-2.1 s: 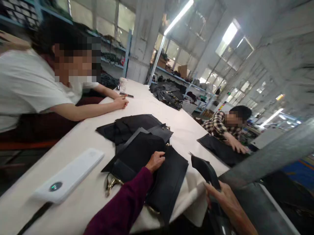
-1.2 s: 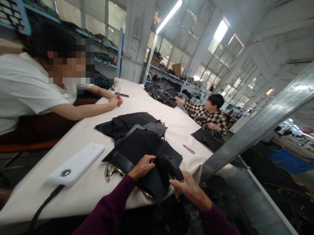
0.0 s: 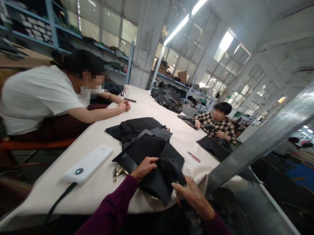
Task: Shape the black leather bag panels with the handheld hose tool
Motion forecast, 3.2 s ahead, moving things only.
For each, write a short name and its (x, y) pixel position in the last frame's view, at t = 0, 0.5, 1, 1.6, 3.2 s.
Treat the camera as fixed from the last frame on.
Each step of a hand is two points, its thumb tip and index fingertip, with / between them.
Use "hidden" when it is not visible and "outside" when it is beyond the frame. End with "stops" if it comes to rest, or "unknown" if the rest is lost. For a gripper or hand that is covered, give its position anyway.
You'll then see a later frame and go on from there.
black handheld hose tool: (174, 173) (203, 171) (194, 189) (191, 192) (228, 224)
black leather bag panel with zipper: (147, 159) (155, 161) (150, 163) (153, 162) (168, 171)
left hand: (157, 169)/(166, 162) (158, 170)/(161, 165) (120, 159)/(120, 153) (131, 164)/(129, 167) (147, 214)/(157, 205)
right hand: (174, 181)/(177, 187) (199, 182)/(203, 192) (194, 207)/(199, 217) (188, 209)/(193, 219) outside

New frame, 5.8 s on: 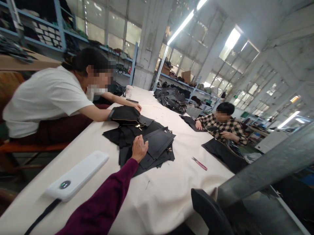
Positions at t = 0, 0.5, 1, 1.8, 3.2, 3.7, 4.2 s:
black handheld hose tool: hidden hidden outside (177, 179) (195, 188) outside outside
black leather bag panel with zipper: (153, 145) (148, 158) (142, 176) (136, 176) (132, 157) (134, 159) (136, 161)

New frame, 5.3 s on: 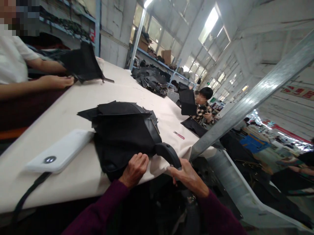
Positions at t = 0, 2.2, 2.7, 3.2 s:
black handheld hose tool: (169, 155) (189, 165) (195, 171) (177, 154)
black leather bag panel with zipper: (125, 140) hidden hidden (145, 173)
right hand: (169, 167)/(173, 171) (190, 194)/(193, 185) (199, 202)/(198, 192) (177, 168)/(179, 173)

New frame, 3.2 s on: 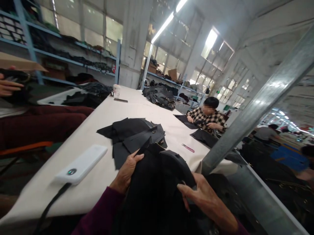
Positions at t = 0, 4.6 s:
black handheld hose tool: (180, 168) (201, 193)
black leather bag panel with zipper: (150, 189) (162, 233)
left hand: (147, 155)/(148, 148) (151, 189)/(155, 172)
right hand: (179, 184)/(182, 189) (199, 224)/(205, 234)

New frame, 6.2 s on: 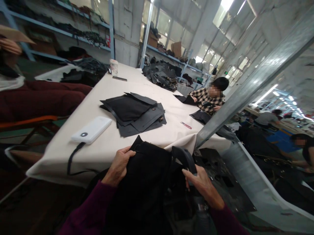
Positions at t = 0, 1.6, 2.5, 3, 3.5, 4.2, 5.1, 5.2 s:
black handheld hose tool: (185, 159) (206, 164) (178, 172) (196, 153) (189, 148) (188, 139) (189, 139) (183, 141)
black leather bag panel with zipper: (145, 183) (159, 142) (151, 148) (141, 143) (139, 143) (137, 144) (133, 147) (131, 147)
left hand: (138, 154)/(141, 148) (140, 132)/(139, 136) (138, 158)/(140, 163) (161, 144)/(160, 145) (168, 142)/(165, 143) (168, 141)/(165, 146) (161, 146)/(158, 152) (161, 147)/(158, 153)
right hand: (184, 169)/(188, 176) (203, 179)/(207, 190) (178, 191)/(182, 191) (196, 164)/(202, 174) (192, 158)/(195, 165) (189, 149)/(192, 155) (190, 147)/(192, 153) (184, 150)/(187, 155)

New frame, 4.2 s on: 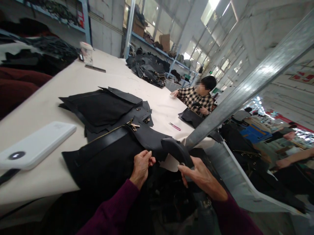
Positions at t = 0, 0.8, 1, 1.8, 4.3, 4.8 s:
black handheld hose tool: (179, 151) (179, 150) (172, 152) (168, 154) hidden (152, 172)
black leather bag panel with zipper: (113, 160) (105, 165) (104, 165) (95, 171) hidden outside
left hand: (154, 151)/(151, 157) (145, 159)/(141, 166) (145, 159)/(141, 167) (141, 163)/(138, 171) unknown
right hand: (179, 166)/(183, 172) (180, 161)/(183, 167) (173, 163)/(176, 169) (168, 166)/(172, 171) unknown

